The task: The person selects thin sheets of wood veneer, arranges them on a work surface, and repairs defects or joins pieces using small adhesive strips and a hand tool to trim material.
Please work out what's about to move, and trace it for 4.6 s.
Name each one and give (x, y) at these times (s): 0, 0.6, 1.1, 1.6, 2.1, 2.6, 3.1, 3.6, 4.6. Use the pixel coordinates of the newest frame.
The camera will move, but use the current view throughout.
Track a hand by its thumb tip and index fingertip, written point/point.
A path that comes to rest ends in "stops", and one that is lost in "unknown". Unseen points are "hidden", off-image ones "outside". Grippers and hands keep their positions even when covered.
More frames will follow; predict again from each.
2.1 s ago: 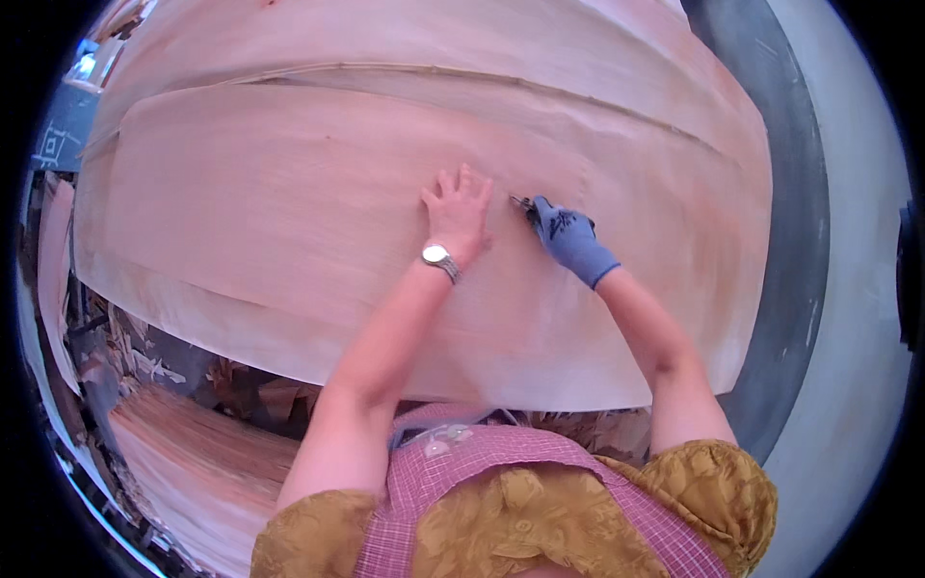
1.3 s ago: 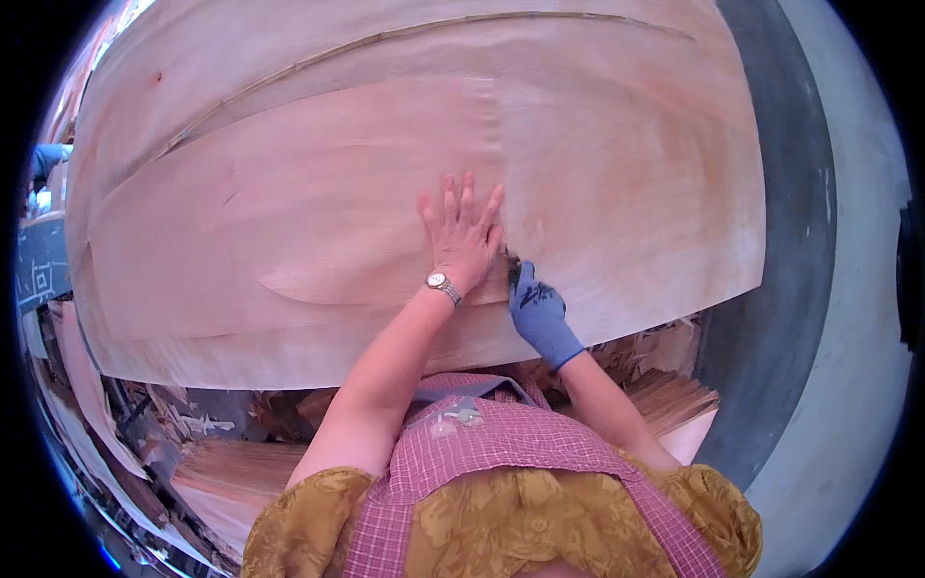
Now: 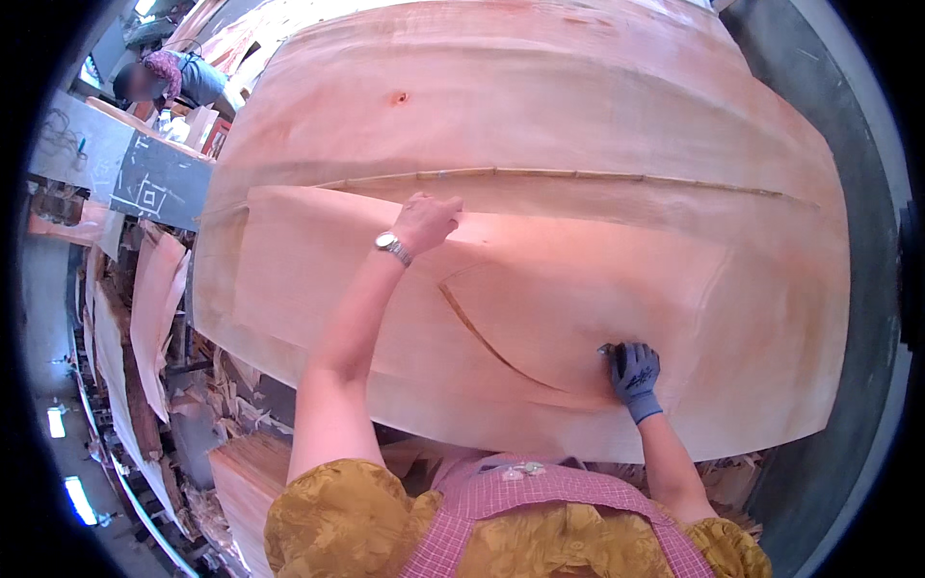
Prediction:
small utility knife: (614, 353) (614, 340) (614, 330) (625, 330) (623, 327) (632, 310) (239, 265) (88, 210) (227, 354)
long veneer offcut: (419, 275) (418, 324) (397, 286) (394, 129) (358, 114) stops
large oval veneer patch: (556, 325) (559, 354) (580, 326) (574, 319) (572, 322) (586, 299) hidden hidden (565, 328)
white adhesive tape strip: hidden hidden hidden hidden hidden hidden (95, 183) (123, 244) (213, 352)
left hand: (453, 223)/(450, 219) (393, 306)/(408, 271) (341, 277)/(336, 268) (303, 123)/(295, 115) (354, 293)/(355, 261) (157, 274)/(163, 266) (100, 193)/(106, 192) (148, 269)/(154, 259) (193, 303)/(213, 312)
right hand: (616, 356)/(623, 348) (610, 353)/(619, 337) (608, 338)/(619, 322) (614, 337)/(631, 328) (615, 330)/(634, 320) (630, 319)/(636, 320) (234, 269)/(246, 266) (87, 220)/(91, 211) (206, 345)/(219, 319)

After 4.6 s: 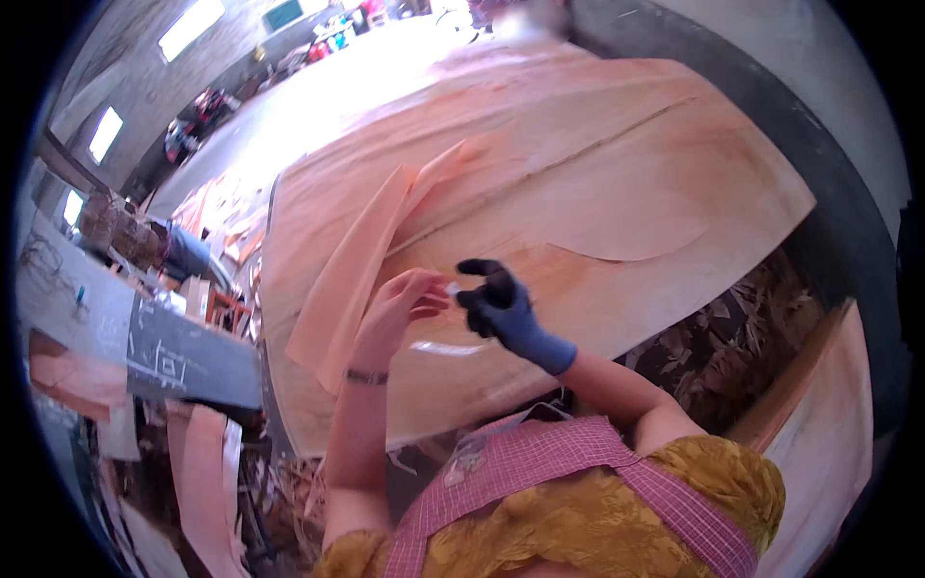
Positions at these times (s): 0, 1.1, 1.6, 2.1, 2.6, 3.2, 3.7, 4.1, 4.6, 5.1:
small utility knife: (484, 292) (587, 281) (624, 188) (645, 202) (687, 196) (717, 245) (655, 263) (680, 268) (656, 251) (726, 234)
white adhesive tape strip: (449, 325) (555, 266) (613, 194) (629, 204) (672, 197) (670, 225) (667, 250) (664, 271) (644, 263) (519, 334)
large thin veneer sheet: (535, 224) (535, 224) (535, 224) (535, 224) (535, 224) (535, 224) (535, 224) (535, 224) (535, 224) (548, 247)
left hand: (417, 271)/(436, 282) (546, 267)/(541, 251) (558, 270)/(556, 246) (617, 212)/(622, 196) (616, 205)/(618, 198) (700, 251)/(700, 238) (650, 277)/(649, 254) (664, 287)/(666, 262) (630, 240)/(608, 229) (511, 296)/(483, 284)
right hand: (455, 297)/(460, 268) (578, 288)/(575, 294) (616, 194)/(616, 201) (635, 204)/(634, 210) (681, 201)/(681, 208) (715, 248)/(717, 249) (655, 267)/(661, 266) (670, 276)/(671, 282) (654, 256)/(654, 257) (723, 231)/(724, 221)

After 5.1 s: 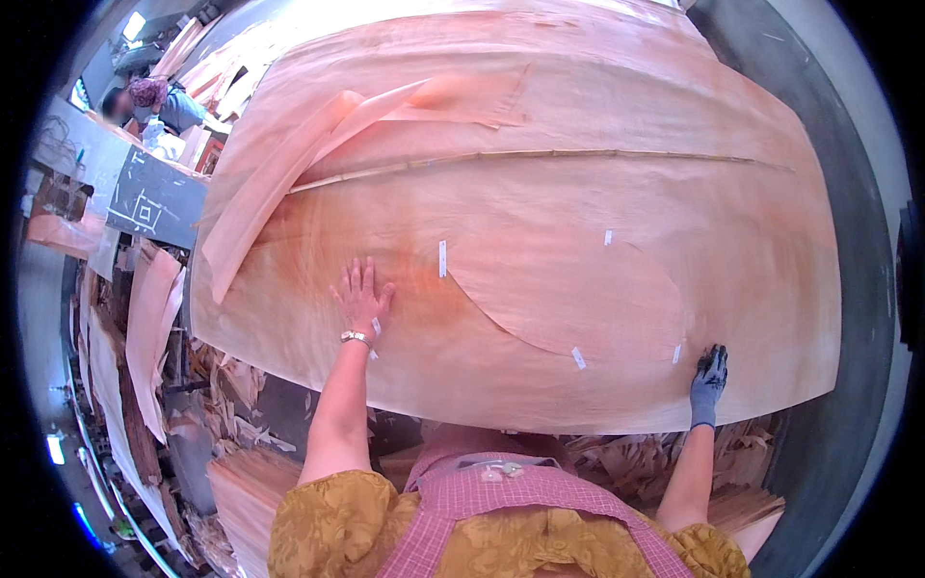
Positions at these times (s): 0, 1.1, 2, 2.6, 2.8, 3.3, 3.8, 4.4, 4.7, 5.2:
small utility knife: (708, 361) (707, 302) (415, 116) (524, 272) (529, 281) (448, 203) (418, 177) (394, 178) (409, 187) (409, 153)
long veneer offcut: (318, 137) (339, 194) (290, 197) (332, 171) (332, 171) (328, 189) stops
white adhesive tape strip: (376, 331) (306, 308) (196, 243) (319, 267) (321, 274) (332, 229) (344, 219) (356, 197) (365, 190) (366, 182)
large thin veneer sheet: (513, 231) (485, 268) (380, 210) (417, 221) (421, 222) (400, 208) (390, 210) stops
left hand: (391, 287)/(367, 260) (321, 288)/(279, 254) (192, 212)/(195, 203) (342, 244)/(329, 212) (344, 253)/(331, 219) (353, 203)/(343, 176) (370, 199)/(353, 173) (369, 178)/(364, 160) (378, 174)/(366, 163) (392, 173)/(365, 158)
right hand: (706, 357)/(718, 344) (703, 297)/(708, 290) (416, 126)/(417, 115) (520, 272)/(533, 248) (525, 284)/(538, 259) (459, 205)/(448, 181) (426, 172)/(427, 163) (398, 183)/(402, 178) (416, 187)/(419, 184) (416, 154)/(413, 155)

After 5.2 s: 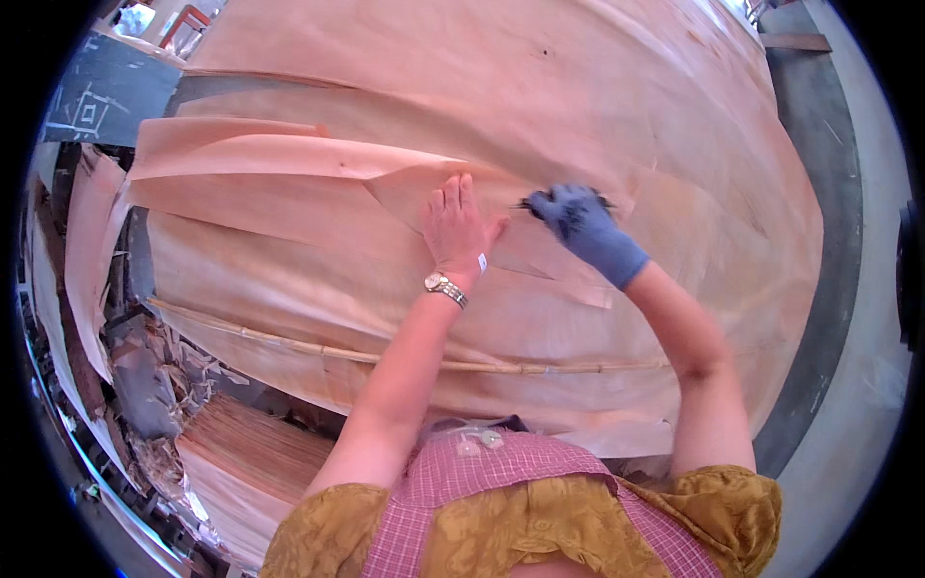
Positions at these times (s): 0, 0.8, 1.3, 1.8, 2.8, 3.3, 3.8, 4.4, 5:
small utility knife: (536, 204) (595, 239) (546, 315) (540, 326) (527, 211) (578, 222) (576, 386) (336, 417) (215, 307)
long veneer offcut: (369, 181) (379, 183) (368, 222) (328, 233) (328, 233) (328, 233) (328, 233) (283, 180) (135, 77)
small leaf-shaped veneer patch: hidden hidden (547, 232) (547, 232) (536, 232) (530, 231) (492, 236) stops
white adhesive tape strip: (483, 263) (496, 250) (486, 283) (471, 333) (513, 219) (557, 233) (560, 240) stops
long thin bamboo stick: (484, 367) (484, 367) (484, 367) (484, 367) (484, 367) (484, 367) (484, 367) (484, 367) (330, 338)
left hand: (501, 220)/(466, 178) (505, 209)/(505, 157) (487, 239)/(496, 219) (495, 213)/(508, 203) (498, 239)/(510, 205) (500, 237)/(509, 203) (460, 265)/(480, 189) (214, 159)/(216, 144) (107, 110)/(107, 108)
right hand: (548, 215)/(539, 208) (595, 245)/(602, 237) (554, 324)/(561, 317) (518, 342)/(519, 305) (521, 218)/(528, 225) (564, 231)/(590, 225) (558, 379)/(567, 375) (328, 413)/(339, 413) (207, 310)/(229, 329)

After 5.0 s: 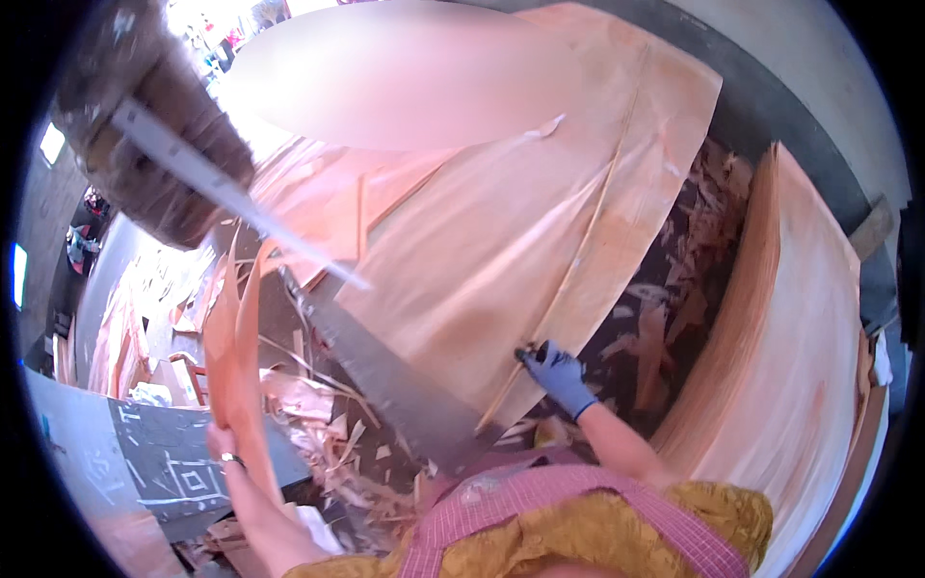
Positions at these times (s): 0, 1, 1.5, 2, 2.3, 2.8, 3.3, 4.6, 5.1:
small utility knife: (526, 354) hidden hidden hidden hidden (524, 416) (665, 538) outside outside
small leaf-shaped veneer patch: (546, 129) (546, 129) (546, 129) (546, 129) (546, 129) (562, 127) (710, 247) (858, 407) (843, 429)
long thin bamboo stick: (585, 238) (285, 317) (346, 342) (482, 393) (501, 409) (536, 469) (571, 526) hidden hidden
large thin veneer sheet: (549, 217) (528, 226) (540, 222) (555, 196) (565, 189) (570, 206) (689, 302) (791, 418) (779, 430)
left hand: (231, 417)/(227, 420) (361, 294)/(355, 280) (370, 288)/(367, 277) (371, 252)/(382, 228) (353, 284)/(362, 268) (369, 308)/(372, 291) (515, 406)/(519, 385) (683, 524)/(684, 526) (677, 532)/(674, 537)
right hand: (525, 358)/(549, 355) (387, 479)/(395, 458) (402, 488)/(411, 468) (450, 483)/(470, 474) (478, 458)/(502, 454) (514, 408)/(525, 401) (657, 535)/(647, 537) outside outside

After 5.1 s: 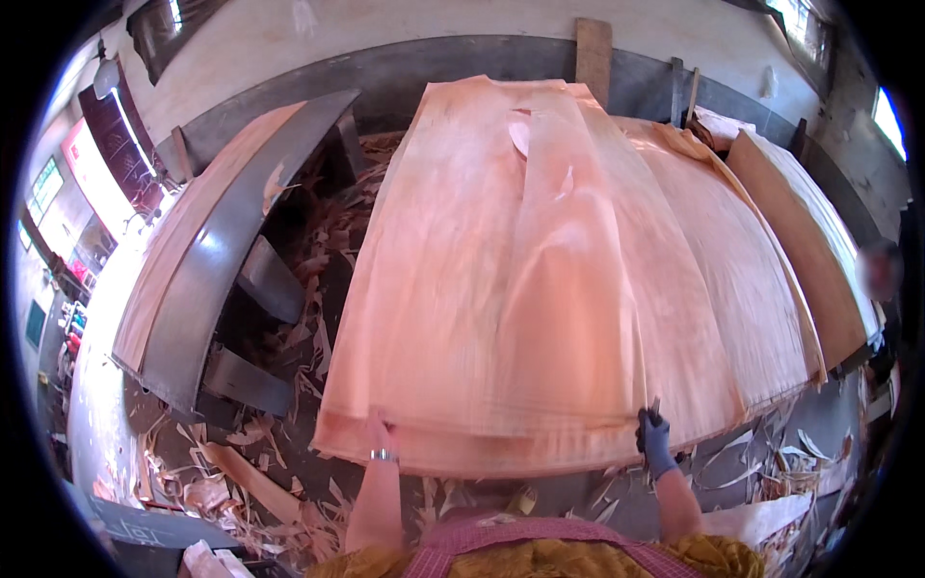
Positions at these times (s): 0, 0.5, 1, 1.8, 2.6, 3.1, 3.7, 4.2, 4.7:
small utility knife: (655, 412) (639, 416) (659, 433) (654, 437) (654, 453) (619, 466) (664, 454) (698, 473) (730, 487)
large oval veneer patch: (519, 137) (513, 146) (507, 154) hidden hidden hidden (539, 163) stops
small leaf-shaped veneer patch: (567, 182) (555, 187) (561, 199) (559, 213) (559, 213) (559, 213) hidden hidden hidden
long thin bamboo stick: hidden hidden hidden hidden hidden hidden hidden (693, 437) (742, 358)
large thin veneer sheet: (499, 260) (490, 263) (495, 280) (490, 324) (485, 327) (502, 278) (545, 293) (570, 295) (571, 322)
left hand: (376, 404)/(382, 411) (341, 408)/(348, 404) (352, 428)/(354, 424) (362, 439)/(362, 444) (353, 448)/(357, 457) (455, 450)/(446, 428) stops
right hand: (644, 411)/(645, 422) (631, 414)/(630, 425) (647, 430)/(648, 440) (645, 434)/(646, 437) (647, 450)/(645, 456) (613, 465)/(615, 466) (653, 451)/(648, 456) (690, 467)/(688, 475) (726, 481)/(729, 484)

